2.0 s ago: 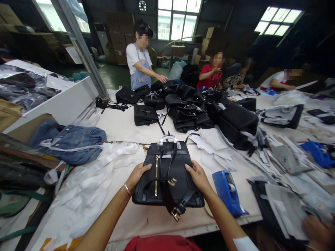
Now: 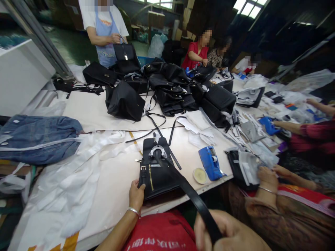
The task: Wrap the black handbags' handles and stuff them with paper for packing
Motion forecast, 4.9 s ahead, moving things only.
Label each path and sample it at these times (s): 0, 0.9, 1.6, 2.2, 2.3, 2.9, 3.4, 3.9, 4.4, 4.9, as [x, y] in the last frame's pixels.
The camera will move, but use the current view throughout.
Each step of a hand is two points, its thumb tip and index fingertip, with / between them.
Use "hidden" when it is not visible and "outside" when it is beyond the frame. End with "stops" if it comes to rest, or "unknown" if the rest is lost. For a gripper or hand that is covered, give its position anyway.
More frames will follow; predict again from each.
black backpack with gold zipper and buckles: [159, 172] [163, 177] [171, 175] [170, 175] [167, 174] [168, 175] [168, 174] [168, 175] [167, 175] [168, 171]
left hand: [144, 184]/[141, 180] [141, 184]/[138, 188] [144, 173]/[140, 180] [130, 181]/[128, 178] [129, 183]/[126, 177] [136, 175]/[132, 182] [124, 182]/[121, 176] [124, 184]/[124, 190] [115, 186]/[114, 195] [103, 181]/[103, 189]
right hand: outside/[195, 240] [180, 173]/[179, 163] [193, 161]/[189, 157] [171, 182]/[166, 179] [177, 179]/[172, 175] [200, 175]/[199, 164] [191, 171]/[190, 162] [176, 163]/[172, 158] [144, 152]/[139, 145] [155, 140]/[150, 142]

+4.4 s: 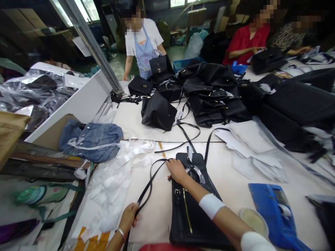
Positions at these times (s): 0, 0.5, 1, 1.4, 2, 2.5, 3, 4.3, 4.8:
black backpack with gold zipper and buckles: [196, 206] [198, 203] [195, 197] [195, 194] [197, 198] stops
clear plastic strap sleeve: hidden hidden hidden hidden hidden [124, 177] [120, 204] hidden hidden
left hand: [139, 203]/[138, 212] [130, 194]/[129, 202] [150, 198]/[151, 199] [129, 201]/[132, 195] [112, 196]/[115, 187] [120, 176]/[128, 167] [119, 178]/[127, 169] [131, 222]/[134, 211] [137, 223]/[137, 211]
right hand: [170, 172]/[166, 162] [184, 160]/[178, 161] [179, 163]/[176, 156] [168, 185]/[167, 186] [144, 164]/[139, 158] [124, 185]/[126, 172] [118, 224]/[118, 223] [165, 242]/[164, 241] [270, 244]/outside

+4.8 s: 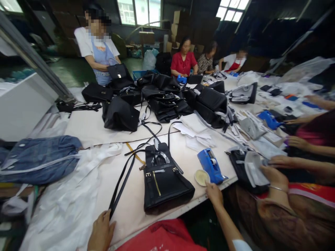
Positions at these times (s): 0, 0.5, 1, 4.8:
left hand: [114, 219]/[112, 210] [96, 231]/[99, 221] [71, 232]/[74, 232] [85, 222]/[93, 229]

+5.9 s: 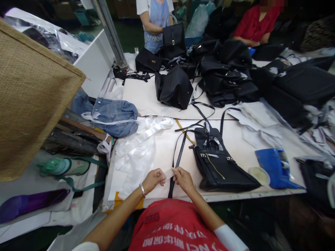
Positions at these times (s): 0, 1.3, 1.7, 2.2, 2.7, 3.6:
clear plastic strap sleeve: [168, 174] [165, 174] [166, 171] [170, 171] [172, 165] [168, 155]
left hand: [168, 177]/[165, 178] [162, 176]/[160, 180] [163, 173]/[162, 177] [169, 171]/[170, 174] [172, 162]/[173, 169] [150, 165]/[152, 163]
right hand: [174, 169]/[175, 177] [187, 155]/[185, 155] [183, 156]/[181, 156] [174, 163]/[173, 165] [177, 159]/[177, 162] [176, 141]/[178, 144]

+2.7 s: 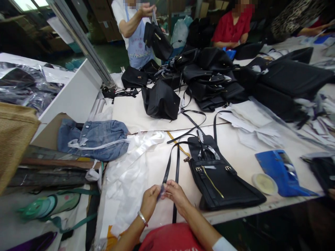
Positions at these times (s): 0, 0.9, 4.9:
clear plastic strap sleeve: [162, 190] [159, 177] [149, 173]
left hand: [161, 187]/[163, 195] [139, 192]/[142, 189] unknown
right hand: [167, 182]/[168, 184] [166, 159]/[168, 161] unknown

